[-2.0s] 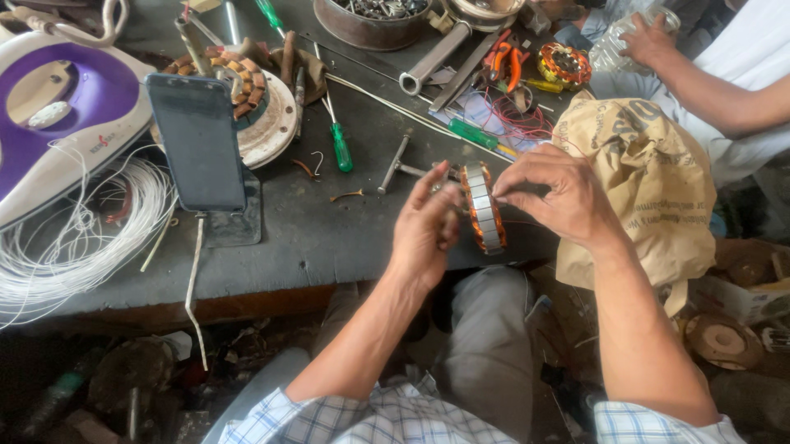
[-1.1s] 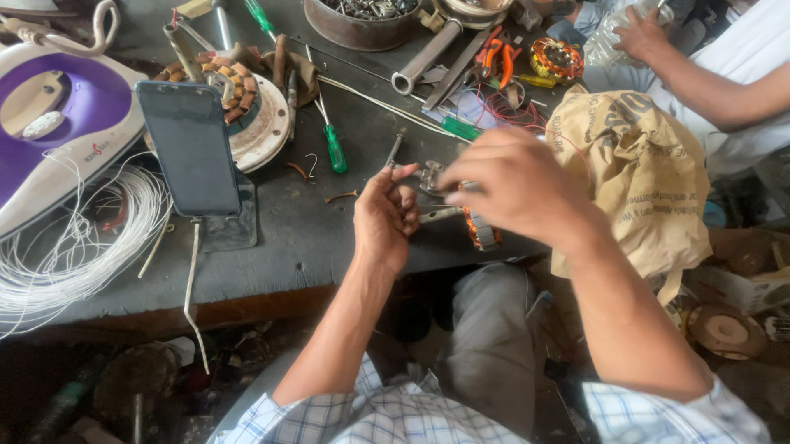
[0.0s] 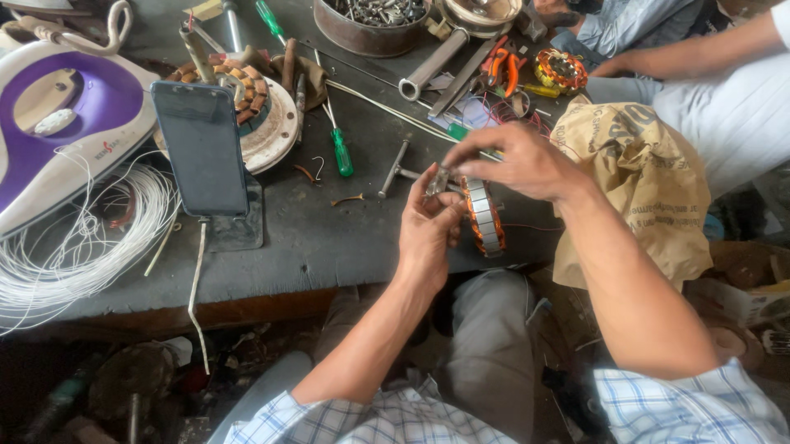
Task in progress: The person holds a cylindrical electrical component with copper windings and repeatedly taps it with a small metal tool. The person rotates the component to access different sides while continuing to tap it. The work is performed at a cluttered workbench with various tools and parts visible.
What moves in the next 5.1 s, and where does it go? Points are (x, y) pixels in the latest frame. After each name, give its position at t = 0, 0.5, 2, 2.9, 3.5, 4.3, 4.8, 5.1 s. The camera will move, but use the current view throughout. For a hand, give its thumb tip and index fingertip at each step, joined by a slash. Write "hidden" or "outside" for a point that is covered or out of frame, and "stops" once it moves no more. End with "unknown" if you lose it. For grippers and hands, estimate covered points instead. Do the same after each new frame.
round motor stator with copper windings: (483, 215) (486, 213) (491, 235) (484, 215) (492, 214) (498, 238) (498, 238) (488, 221)
thin copper winding wire: (447, 171) (494, 203) hidden (479, 172) (501, 210) (453, 199) (425, 192) (436, 180)
left hand: (464, 206)/(436, 167) (460, 200)/(439, 165) (368, 170)/(403, 179) (468, 210)/(442, 170) (409, 179)/(450, 175) (370, 176)/(406, 177) (420, 197)/(426, 169) (462, 204)/(442, 170)
right hand: (464, 175)/(451, 166) (506, 206)/(504, 199) (445, 214)/(439, 210) (487, 176)/(486, 170) (508, 213)/(510, 202) (451, 210)/(445, 203) (433, 193)/(428, 183) (443, 182)/(439, 172)

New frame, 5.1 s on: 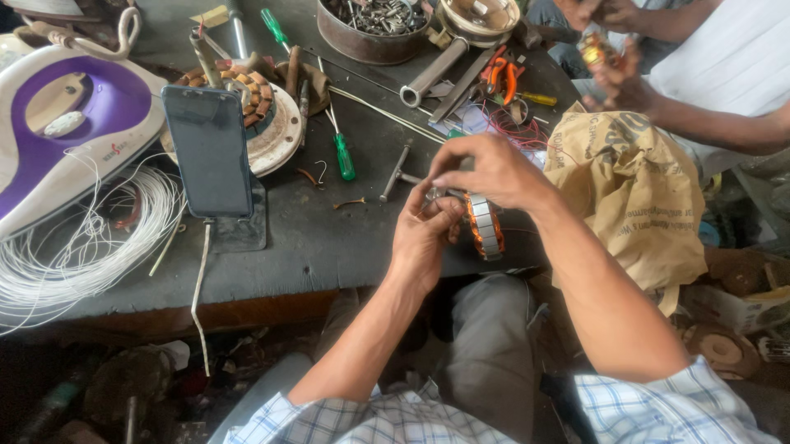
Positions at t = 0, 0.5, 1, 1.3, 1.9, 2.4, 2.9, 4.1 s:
round motor stator with copper windings: (484, 222) (482, 216) (485, 215) (486, 217) (494, 236) (487, 223) (483, 215) (500, 225)
thin copper winding wire: (433, 183) (492, 192) (495, 209) (499, 200) (459, 194) (429, 190) (485, 176) hidden
left hand: (459, 207)/(440, 174) (465, 210)/(440, 173) (402, 179)/(446, 178) (414, 184)/(446, 192) (386, 180)/(410, 170) (460, 208)/(430, 177) (465, 213)/(436, 170) (378, 178)/(416, 177)
right hand: (441, 185)/(436, 175) (500, 195)/(501, 187) (500, 211)/(499, 203) (502, 201)/(503, 192) (446, 209)/(436, 202) (438, 190)/(433, 183) (490, 177)/(491, 172) (477, 199)/(477, 189)

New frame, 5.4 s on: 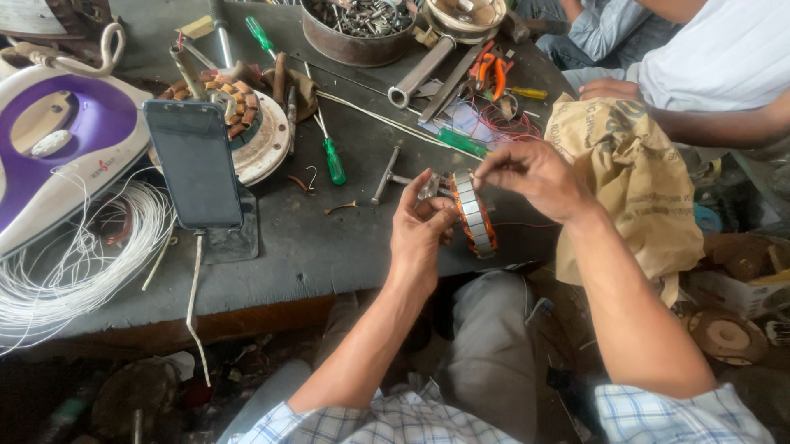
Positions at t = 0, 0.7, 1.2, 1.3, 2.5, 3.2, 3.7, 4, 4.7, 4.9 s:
round motor stator with copper windings: (473, 213) (479, 212) (484, 238) (484, 238) (469, 216) (469, 211) (472, 213) (482, 231) (473, 219) (474, 219)
thin copper winding wire: (478, 179) (488, 205) hidden hidden (463, 182) (480, 197) (485, 201) (462, 198) (417, 192) (426, 184)
left hand: (457, 211)/(430, 174) (404, 188)/(442, 186) (359, 183)/(398, 178) (352, 181)/(394, 176) (449, 204)/(429, 171) (379, 170)/(433, 163) (398, 180)/(435, 188) (374, 171)/(409, 174) (439, 206)/(428, 175) (451, 210)/(435, 178)
right hand: (486, 180)/(480, 175) (496, 208)/(494, 199) (439, 212)/(435, 197) (436, 210)/(430, 200) (470, 188)/(472, 181) (484, 198)/(486, 192) (492, 206)/(489, 199) (456, 201)/(450, 189) (426, 192)/(420, 183) (435, 184)/(429, 174)

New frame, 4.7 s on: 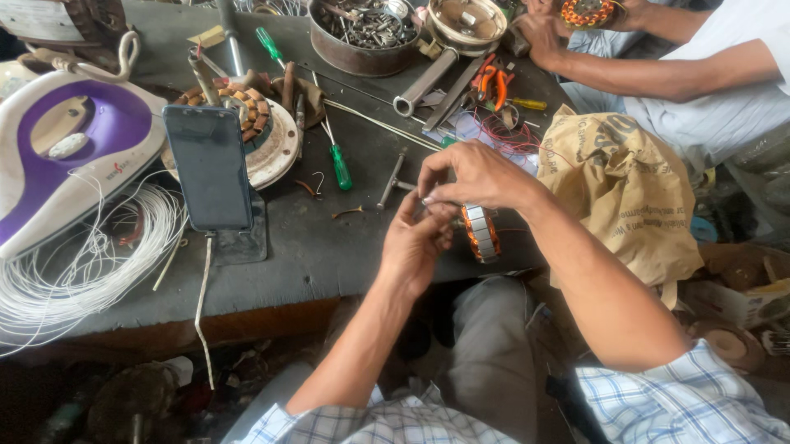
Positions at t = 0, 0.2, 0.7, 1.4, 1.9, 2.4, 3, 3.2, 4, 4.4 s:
round motor stator with copper windings: (479, 227) (479, 226) (481, 224) (483, 221) (490, 246) (483, 230) (480, 223) (486, 222) (487, 240) (487, 240)
thin copper winding wire: (423, 200) (433, 192) (486, 198) (497, 211) (461, 206) (427, 201) (491, 201) (498, 213) hidden hidden
left hand: (445, 213)/(434, 184) (457, 218)/(440, 186) (463, 219)/(440, 181) (413, 197)/(429, 194) (385, 187)/(398, 176) (461, 213)/(439, 177) (463, 218)/(439, 181) (435, 200)/(445, 178) (373, 193)/(409, 187) (393, 202)/(403, 182)
right hand: (432, 200)/(427, 191) (441, 193)/(436, 182) (493, 203)/(497, 197) (505, 214)/(501, 206) (444, 225)/(439, 219) (434, 204)/(426, 194) (499, 203)/(499, 198) (503, 216)/(505, 207) (450, 215)/(446, 199) (442, 212)/(429, 208)

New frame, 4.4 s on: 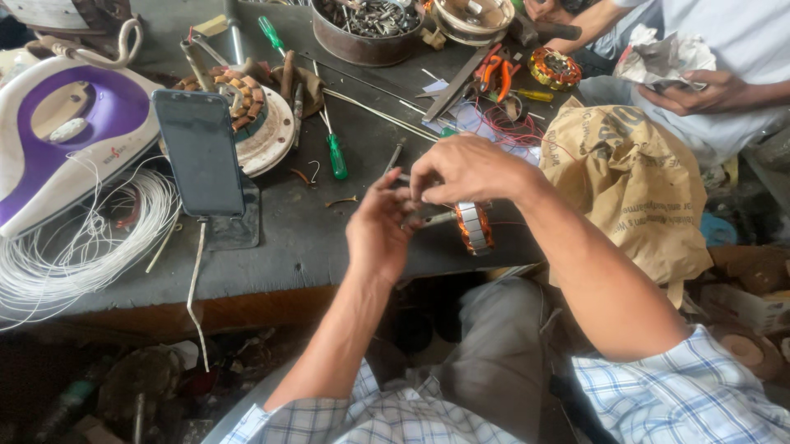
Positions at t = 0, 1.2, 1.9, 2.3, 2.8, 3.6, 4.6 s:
thin copper winding wire: hidden (483, 201) hidden hidden (425, 178) (483, 201) hidden
left hand: (385, 190)/(397, 170) (406, 186)/(430, 166) (382, 174)/(408, 170) (387, 186)/(399, 163) (452, 201)/(428, 167) (397, 183)/(429, 175) (366, 193)/(381, 163)
right hand: (433, 200)/(421, 196) (491, 204)/(489, 195) (455, 199)/(452, 186) (426, 207)/(417, 200) (438, 180)/(427, 169) (491, 206)/(490, 196) (424, 206)/(418, 198)

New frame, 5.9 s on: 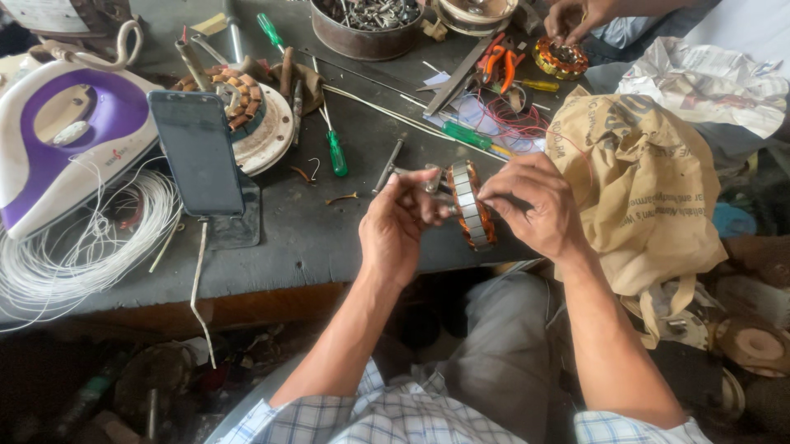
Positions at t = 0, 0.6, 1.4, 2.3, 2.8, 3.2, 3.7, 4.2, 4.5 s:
round motor stator with copper windings: (470, 206) (479, 232) (475, 217) (482, 208) (486, 207) stops
thin copper winding wire: (480, 199) (456, 189) (428, 178) (485, 188) (486, 193) (486, 193) (486, 194) (491, 197) (492, 198)
left hand: (390, 177)/(432, 177) (360, 169)/(398, 169) (452, 197)/(421, 159) (460, 191)/(429, 138) (457, 185)/(460, 123) (450, 192)/(453, 126) (453, 192)/(452, 136) (459, 196)/(461, 160) (455, 203)/(453, 163)
right hand: (484, 198)/(487, 191) (439, 209)/(432, 196) (436, 179)/(428, 169) (489, 192)/(494, 186) (489, 195)/(494, 187) (490, 198)/(494, 190) (491, 198)/(493, 187) (494, 203)/(498, 193) (494, 204)/(499, 196)

